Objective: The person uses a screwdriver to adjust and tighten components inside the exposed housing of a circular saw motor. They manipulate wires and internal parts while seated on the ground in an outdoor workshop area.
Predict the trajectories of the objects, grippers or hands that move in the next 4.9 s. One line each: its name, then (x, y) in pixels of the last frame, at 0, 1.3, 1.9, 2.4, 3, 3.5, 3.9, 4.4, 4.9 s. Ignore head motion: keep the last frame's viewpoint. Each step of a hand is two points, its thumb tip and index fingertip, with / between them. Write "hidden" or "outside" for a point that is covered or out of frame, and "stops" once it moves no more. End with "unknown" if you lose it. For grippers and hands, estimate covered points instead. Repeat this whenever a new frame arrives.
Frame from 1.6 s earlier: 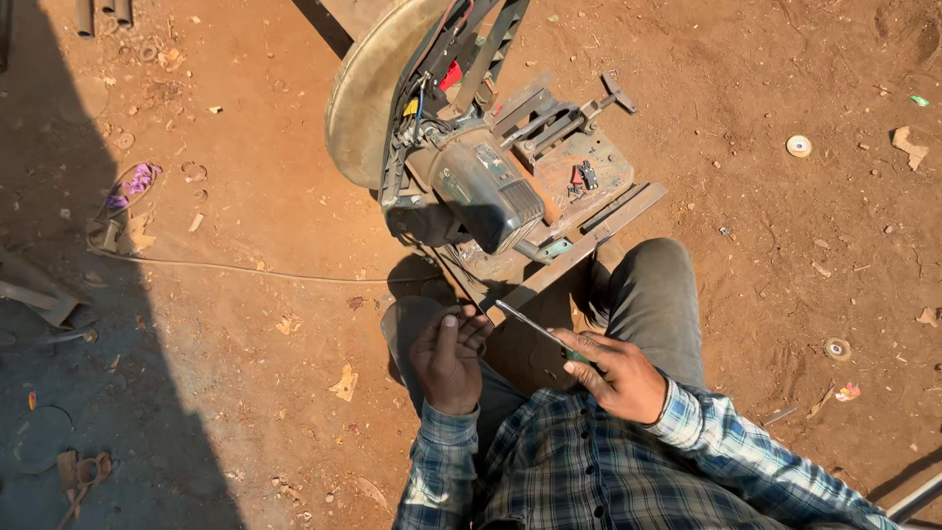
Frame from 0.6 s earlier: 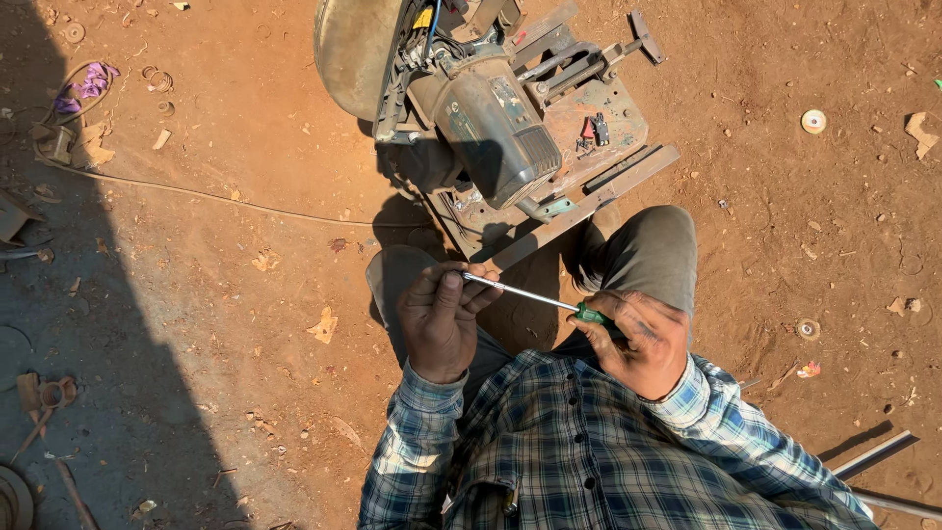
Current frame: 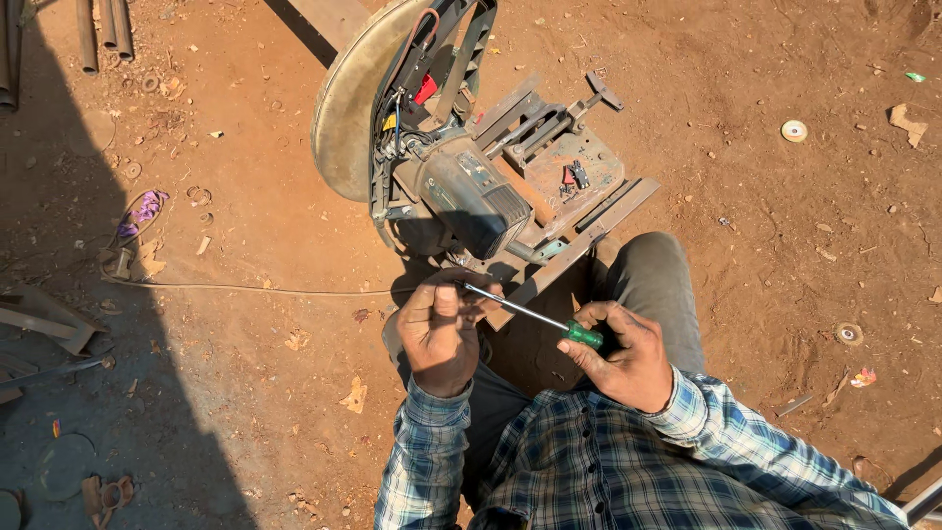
green-handled screwdriver: (548, 319) (518, 199) (494, 196) (484, 195) (459, 196) (448, 204) (455, 191) (460, 159) (466, 150)
left hand: (446, 289)/(469, 278) (405, 145)/(396, 128) (413, 142)/(392, 125) (416, 137)/(402, 118) (412, 135)/(401, 111) (413, 138)/(403, 109) (408, 132)/(397, 103) (411, 159)/(397, 130) (472, 144)/(495, 144)
right hand: (564, 346)/(580, 323) (548, 234)/(553, 209) (519, 233)/(523, 202) (505, 233)/(511, 203) (475, 244)/(485, 216) (457, 246)/(471, 220) (465, 239)/(484, 204) (483, 221)/(495, 175) (485, 187)/(503, 160)

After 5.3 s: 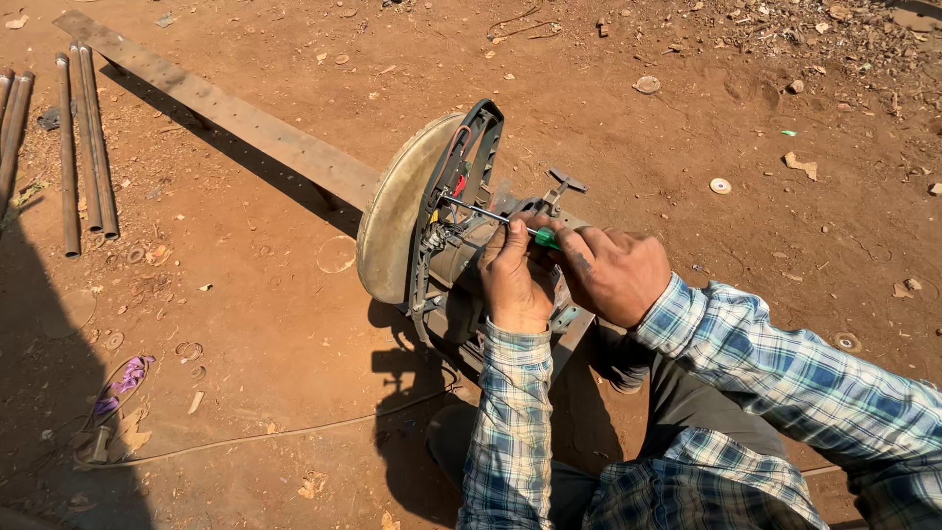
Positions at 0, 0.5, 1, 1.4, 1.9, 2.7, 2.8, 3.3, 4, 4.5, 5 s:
green-handled screwdriver: (512, 224) (520, 229) (528, 237) (528, 243) (519, 249) (541, 252) (540, 252) (551, 214) (473, 124) (475, 125) (502, 127)
chop saw with open handle housing: (486, 258) (486, 258) (494, 270) (498, 269) (501, 265) (503, 266) (505, 269) (503, 269) stops
left hand: (515, 217)/(535, 218) (518, 232)/(525, 223) (443, 203)/(432, 201) (442, 208)/(443, 202) (434, 203)/(442, 198) (444, 198)/(441, 202) (445, 198)/(441, 203) (446, 200)/(441, 201) (435, 203)/(437, 199) (437, 205)/(440, 207) (436, 207)/(442, 211)
right hand: (566, 263)/(564, 228) (553, 262)/(570, 244) (557, 265)/(559, 241) (555, 271)/(555, 245) (545, 280)/(548, 252) (569, 284)/(572, 261) (568, 282)/(571, 258) (554, 249)/(553, 233) (458, 170)/(477, 181) (462, 176)/(482, 194) (467, 177)/(472, 184)

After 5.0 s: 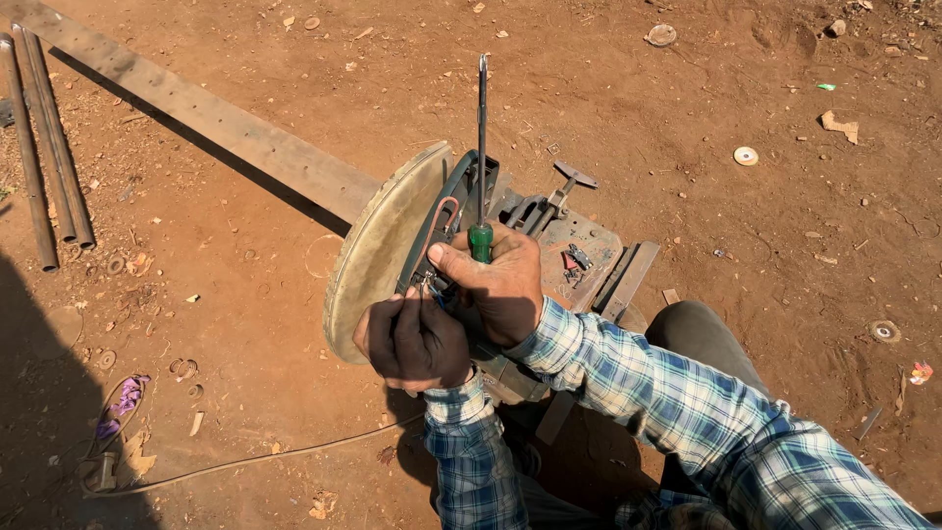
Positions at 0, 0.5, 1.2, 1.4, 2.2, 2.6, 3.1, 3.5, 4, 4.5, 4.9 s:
green-handled screwdriver: (481, 184) (499, 182) (499, 186) (497, 184) (490, 188) (493, 187) (492, 186) (486, 185) (447, 193) (432, 185) (428, 185)
chop saw with open handle housing: (490, 306) (496, 302) (492, 296) (487, 294) (488, 291) (490, 289) (493, 288) (496, 288) (496, 297) stops
left hand: (406, 290)/(413, 297) (413, 288)/(414, 294) (412, 288)/(411, 292) (414, 287)/(413, 290) (411, 295)/(410, 293) (414, 292)/(409, 293) (413, 287)/(398, 297) (410, 285)/(384, 268) (404, 276)/(382, 262) (400, 280)/(380, 265) (388, 274)/(378, 261)
right hand: (441, 252)/(448, 256) (446, 251)/(453, 255) (443, 252)/(451, 259) (447, 252)/(455, 259) (443, 255)/(451, 261) (444, 256)/(451, 262) (441, 254)/(447, 259) (439, 257)/(447, 256) (420, 261)/(433, 246) (412, 253)/(432, 238) (409, 254)/(430, 238)

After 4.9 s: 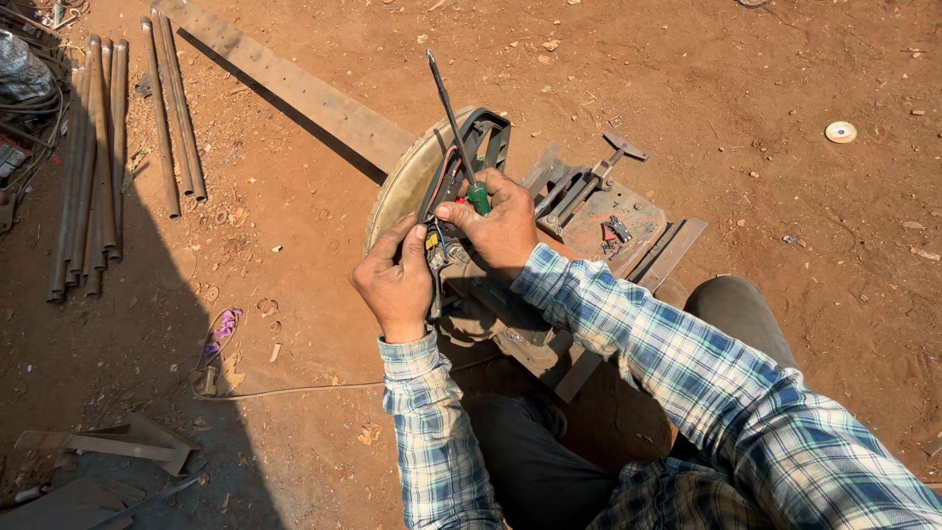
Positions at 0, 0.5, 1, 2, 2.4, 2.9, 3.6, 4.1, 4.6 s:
green-handled screwdriver: (461, 147) (486, 175) (526, 273) (498, 273) (500, 273) (498, 268) (498, 258) (504, 248) (508, 250)
left hand: (419, 226)/(411, 215) (413, 224)/(407, 214) (418, 222)/(409, 214) (421, 216)/(411, 210) (423, 212)/(416, 205) (424, 209)/(417, 202) (423, 207)/(413, 198) stops
right hand: (439, 210)/(461, 197) (490, 227)/(495, 201) (553, 301)/(561, 271) (536, 313)/(519, 269) (530, 311)/(518, 272) (530, 309)/(518, 273) (524, 288)/(529, 257) (525, 275)/(543, 259) (530, 265)/(547, 252)

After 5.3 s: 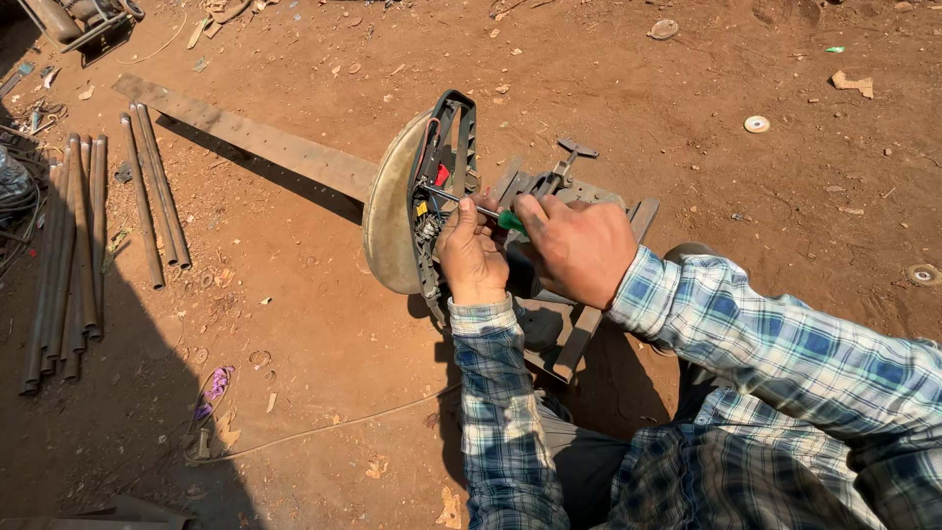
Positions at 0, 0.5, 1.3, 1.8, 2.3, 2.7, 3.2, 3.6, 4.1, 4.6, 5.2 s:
green-handled screwdriver: (492, 213) (493, 213) (493, 218) (491, 225) (487, 228) (485, 231) (561, 235) (618, 272) (615, 281) (613, 285) (606, 292)
chop saw with open handle housing: (493, 240) (493, 240) (493, 240) (493, 240) (493, 240) (493, 240) (517, 228) (507, 232) stops
left hand: (460, 197)/(481, 200) (459, 201)/(474, 205) (455, 201)/(469, 205) (451, 202)/(465, 209) (445, 206)/(459, 216) (443, 206)/(457, 212) (385, 187)/(376, 187) (404, 182)/(394, 184) (389, 186)/(385, 182) (388, 188)/(385, 182) (401, 188)/(390, 183)
right hand: (533, 247)/(530, 209) (536, 227)/(549, 233) (541, 248)/(543, 218) (537, 256)/(527, 219) (527, 267)/(518, 215) (510, 240)/(503, 254) (603, 257)/(591, 242) (648, 289)/(642, 284) (646, 295)/(638, 290) (642, 297)/(636, 291) (638, 306)/(632, 300)

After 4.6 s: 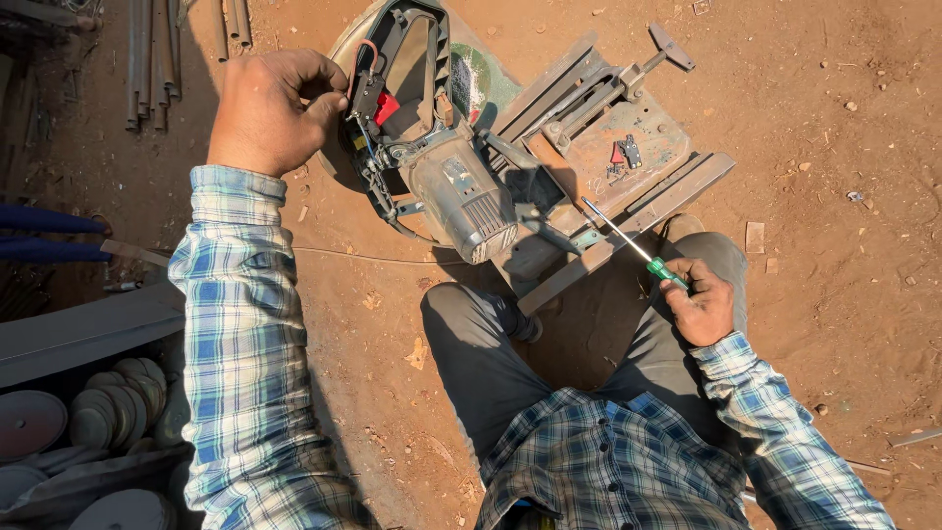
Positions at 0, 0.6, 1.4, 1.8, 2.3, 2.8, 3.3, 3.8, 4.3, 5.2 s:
green-handled screwdriver: (642, 252) (633, 255) (637, 256) (633, 254) (625, 256) (631, 253) (663, 173) (389, 5) outside (621, 124)
chop saw with open handle housing: (478, 180) (485, 177) (485, 180) (485, 176) (503, 171) (498, 173) (478, 180) (470, 184) (476, 182) (503, 139)
left hand: (338, 96)/(334, 87) (360, 95)/(349, 83) (350, 77)/(351, 70) (366, 81)/(357, 72) (388, 70)/(373, 60) (365, 67)/(368, 54) (359, 101)/(367, 77) (368, 106)/(366, 85) (369, 100)/(369, 85) (321, 85)/(346, 82)
right hand: (668, 281)/(667, 269) (661, 287)/(660, 275) (663, 288)/(656, 270) (660, 286)/(653, 267) (654, 287)/(647, 268) (659, 286)/(649, 268) (630, 204)/(629, 207) (389, 67)/(404, 71) (397, 65)/(416, 68) (627, 150)/(607, 154)

